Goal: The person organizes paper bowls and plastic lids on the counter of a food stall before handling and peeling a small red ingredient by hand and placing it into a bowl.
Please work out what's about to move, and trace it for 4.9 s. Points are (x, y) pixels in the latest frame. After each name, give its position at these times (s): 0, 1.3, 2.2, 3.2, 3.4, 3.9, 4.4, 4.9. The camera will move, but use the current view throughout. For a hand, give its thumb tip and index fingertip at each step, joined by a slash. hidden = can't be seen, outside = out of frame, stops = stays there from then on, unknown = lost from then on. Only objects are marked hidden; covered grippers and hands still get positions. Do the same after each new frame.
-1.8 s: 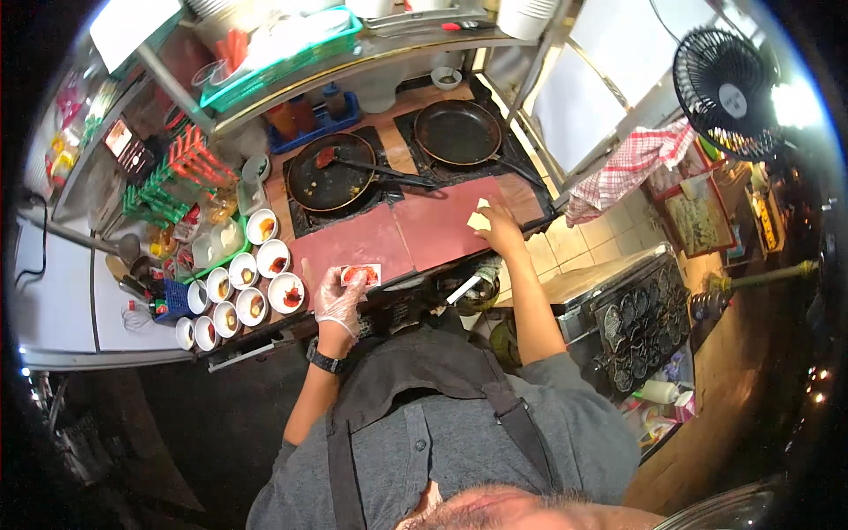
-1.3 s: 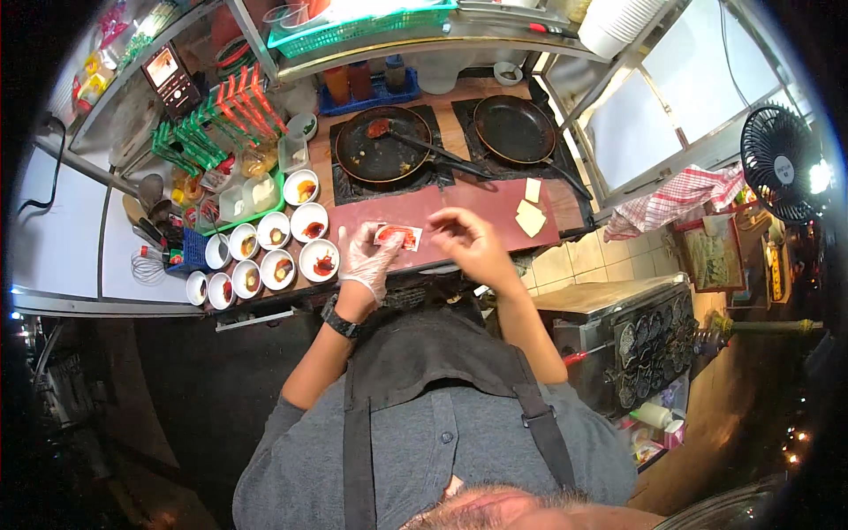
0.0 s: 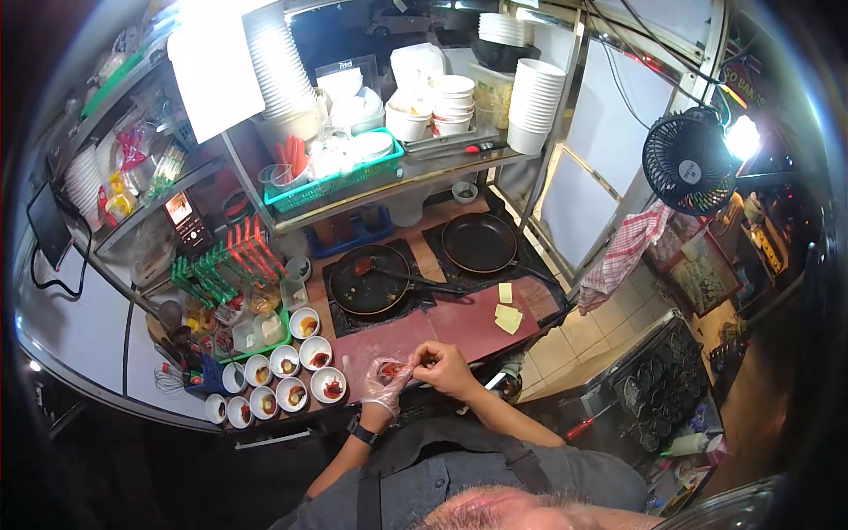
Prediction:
small red and white sticker: (394, 370) (404, 361) (410, 346) (420, 353) (419, 350) (413, 338) (429, 344) (423, 352)
yellow backing paper: hidden hidden hidden hidden hidden hidden (484, 316) (509, 316)
left hand: (409, 368)/(400, 364) (411, 363)/(399, 361) (422, 348)/(411, 338) (431, 358)/(421, 351) (424, 355)/(415, 346) (430, 353)/(423, 346) (420, 351)/(424, 333) (419, 355)/(418, 340)
right hand: (414, 369)/(415, 363) (419, 358)/(424, 356) (432, 346)/(441, 333) (437, 351)/(452, 340) (440, 346)/(454, 335) (438, 347)/(448, 341) (501, 317)/(499, 310) (447, 363)/(454, 344)

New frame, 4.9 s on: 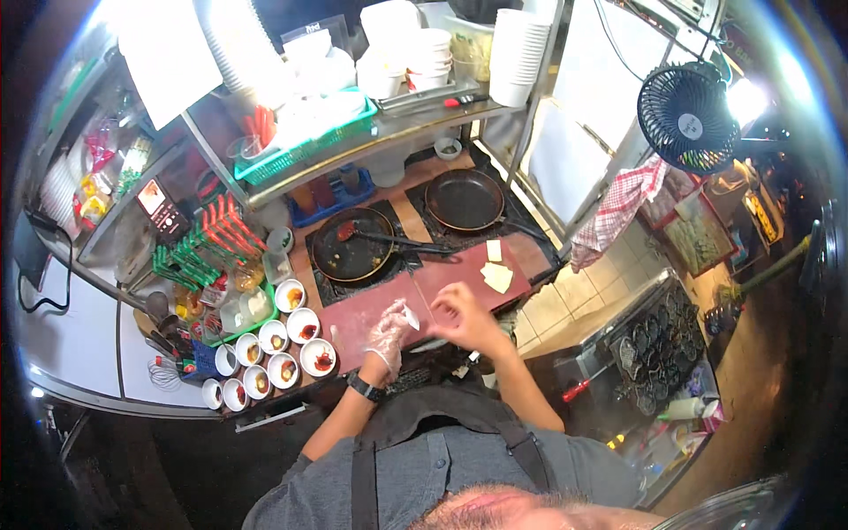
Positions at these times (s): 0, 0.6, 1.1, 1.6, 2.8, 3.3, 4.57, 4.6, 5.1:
small red and white sticker: (409, 317) (401, 325) (402, 319) (401, 316) (404, 326) (403, 330) (405, 351) (405, 352) (370, 367)
left hand: (405, 320)/(404, 304) (398, 323)/(401, 321) (399, 327)/(385, 312) (392, 324)/(379, 310) (394, 335)/(377, 324) (396, 337)/(381, 326) (395, 348)/(384, 340) (395, 349)/(383, 342) (360, 364)/(346, 359)
right hand: (435, 327)/(441, 307) (417, 325)/(421, 317) (418, 315)/(422, 309) (415, 312)/(419, 304) (419, 320)/(421, 310) (419, 325)/(421, 314) (464, 259)/(468, 241) (475, 235)/(481, 219) (543, 25)/(542, 28)

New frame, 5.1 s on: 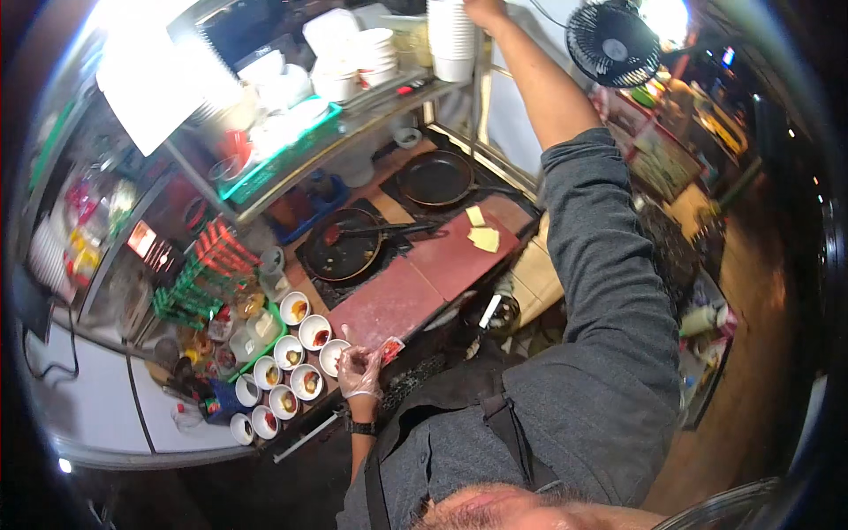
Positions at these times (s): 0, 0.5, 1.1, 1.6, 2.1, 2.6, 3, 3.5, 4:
small red and white sticker: (391, 350) (408, 342) (412, 354) (401, 348) (397, 341) (391, 346) (418, 330) (461, 305) (468, 337)
white paper bowl: (450, 5) outside outside outside outside stops
left hand: (381, 350)/(366, 348) (397, 346)/(386, 351) (402, 361)/(394, 366) (389, 352)/(381, 356) (385, 345)/(376, 348) (381, 349)/(371, 350) (407, 331)/(398, 330) (451, 303)/(444, 297) (457, 340)/(449, 330)
right hand: outside outside outside outside (443, 41)/outside (444, 61)/(480, 35) (462, 207)/(458, 194) (587, 211)/(589, 212) (536, 190)/(538, 195)

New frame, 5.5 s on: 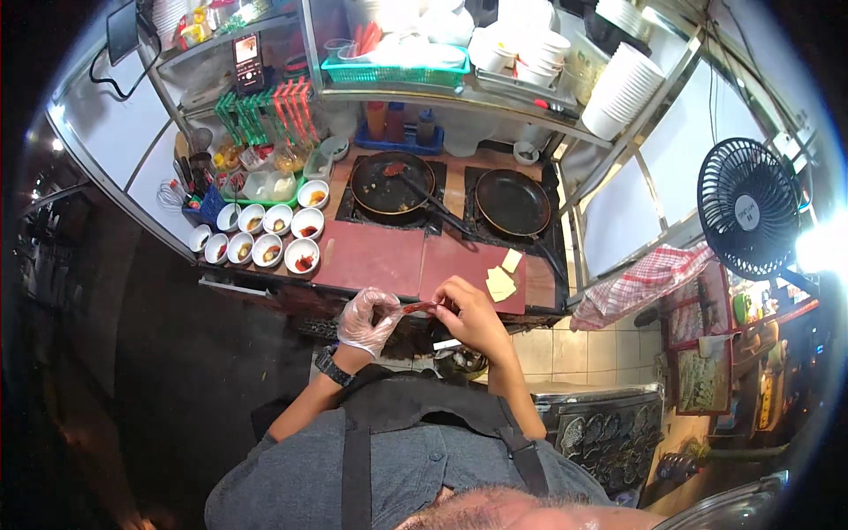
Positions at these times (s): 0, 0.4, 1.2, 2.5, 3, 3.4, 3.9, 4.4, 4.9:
small red and white sticker: (415, 307) (405, 277) (394, 262) (613, 51) (571, 57) (374, 289) (395, 326) (273, 310) (278, 320)
left hand: (400, 315)/(391, 306) (374, 278)/(358, 250) (385, 281)/(370, 237) (335, 272)/(316, 243) (348, 288)/(334, 265) (372, 316)/(365, 288) (402, 333)/(400, 329) (273, 317)/(271, 314) (271, 322)/(272, 320)
right hand: (437, 313)/(442, 302) (427, 285)/(430, 278) (410, 275)/(418, 271) (620, 59)/(628, 65) (586, 68)/(594, 64) (391, 297)/(392, 294) (413, 331)/(414, 327) (391, 325)/(394, 312) (261, 354)/(264, 341)

